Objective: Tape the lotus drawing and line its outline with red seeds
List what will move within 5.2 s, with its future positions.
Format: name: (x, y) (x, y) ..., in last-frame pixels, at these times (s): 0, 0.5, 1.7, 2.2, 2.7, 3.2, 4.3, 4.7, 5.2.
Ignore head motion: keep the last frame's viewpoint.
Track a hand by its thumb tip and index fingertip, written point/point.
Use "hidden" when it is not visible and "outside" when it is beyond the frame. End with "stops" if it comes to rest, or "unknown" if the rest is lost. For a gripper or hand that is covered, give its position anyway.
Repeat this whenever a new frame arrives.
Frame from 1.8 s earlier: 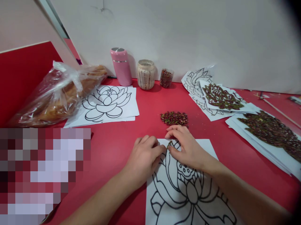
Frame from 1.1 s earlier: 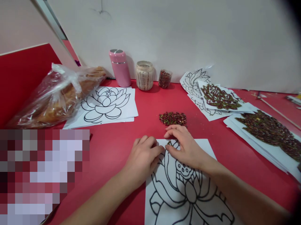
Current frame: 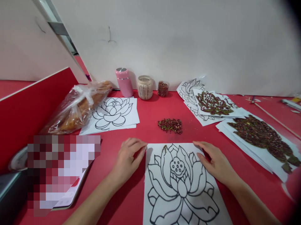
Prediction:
small red seed: hidden hidden (172, 130) (165, 145) (162, 153) (161, 153) (163, 150) stops
left hand: (146, 149)/(150, 147) (150, 147)/(154, 148) (152, 147)/(155, 147) stops
right hand: (199, 154)/(194, 143) (204, 154)/(197, 145) (174, 130)/(174, 132) (169, 146)/(167, 147) (166, 153)/(164, 155) (165, 153)/(163, 155) (166, 152)/(164, 148) (164, 152)/(163, 146) (166, 149)/(165, 144)

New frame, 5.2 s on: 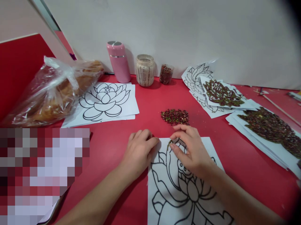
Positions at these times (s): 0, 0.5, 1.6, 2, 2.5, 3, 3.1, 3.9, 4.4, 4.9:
right hand: (174, 145)/(172, 139) (172, 148)/(170, 140) (176, 142)/(172, 137) (171, 151)/(168, 152) (170, 150)/(168, 151) (174, 149)/(169, 146) (179, 144)/(174, 139) (184, 122)/(181, 122) (179, 120)/(176, 122) (184, 118)/(183, 119)

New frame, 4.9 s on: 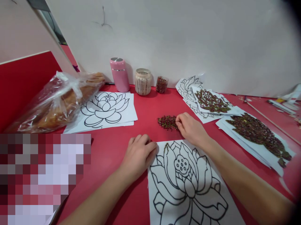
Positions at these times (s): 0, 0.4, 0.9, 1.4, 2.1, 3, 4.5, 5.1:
small red seed: (176, 121) (171, 147) (168, 151) (168, 151) (171, 149) (168, 151) (174, 142) hidden
right hand: (178, 123)/(177, 124) (176, 149)/(173, 150) (173, 152)/(170, 154) (172, 153)/(171, 154) (176, 152)/(173, 151) (172, 153)/(170, 154) (177, 144)/(174, 142) (198, 127)/(199, 123)

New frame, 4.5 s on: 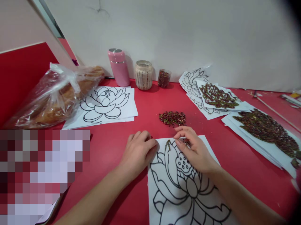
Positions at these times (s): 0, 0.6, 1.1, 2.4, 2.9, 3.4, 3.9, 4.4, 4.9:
right hand: (179, 141)/(176, 139) (203, 124)/(203, 119) (188, 136)/(186, 129) (172, 149)/(168, 139) (178, 140)/(175, 132) (186, 138)/(183, 130) (171, 147)/(169, 135) stops

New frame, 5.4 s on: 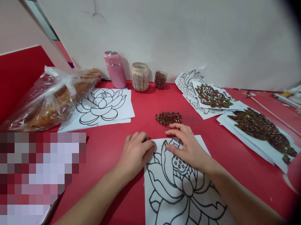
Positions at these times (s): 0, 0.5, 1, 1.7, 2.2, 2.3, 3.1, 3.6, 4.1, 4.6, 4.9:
small red seed: hidden hidden hidden hidden (177, 117) (181, 116) (165, 144) stops
right hand: (170, 144)/(167, 133) (205, 147)/(197, 136) (209, 147)/(201, 139) (175, 122)/(174, 124) (179, 118)/(178, 121) (181, 119)/(181, 122) (170, 150)/(168, 154) (170, 150)/(165, 152) (172, 148)/(167, 148) (170, 148)/(166, 144) (166, 149)/(164, 143)

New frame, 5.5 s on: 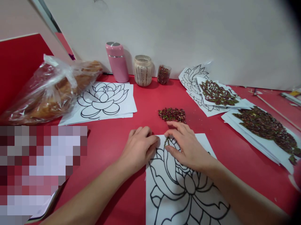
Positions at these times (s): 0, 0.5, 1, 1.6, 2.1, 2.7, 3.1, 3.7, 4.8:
right hand: (169, 146)/(166, 137) (172, 143)/(168, 134) (169, 146)/(165, 134) (170, 143)/(166, 134) (173, 146)/(170, 148) stops

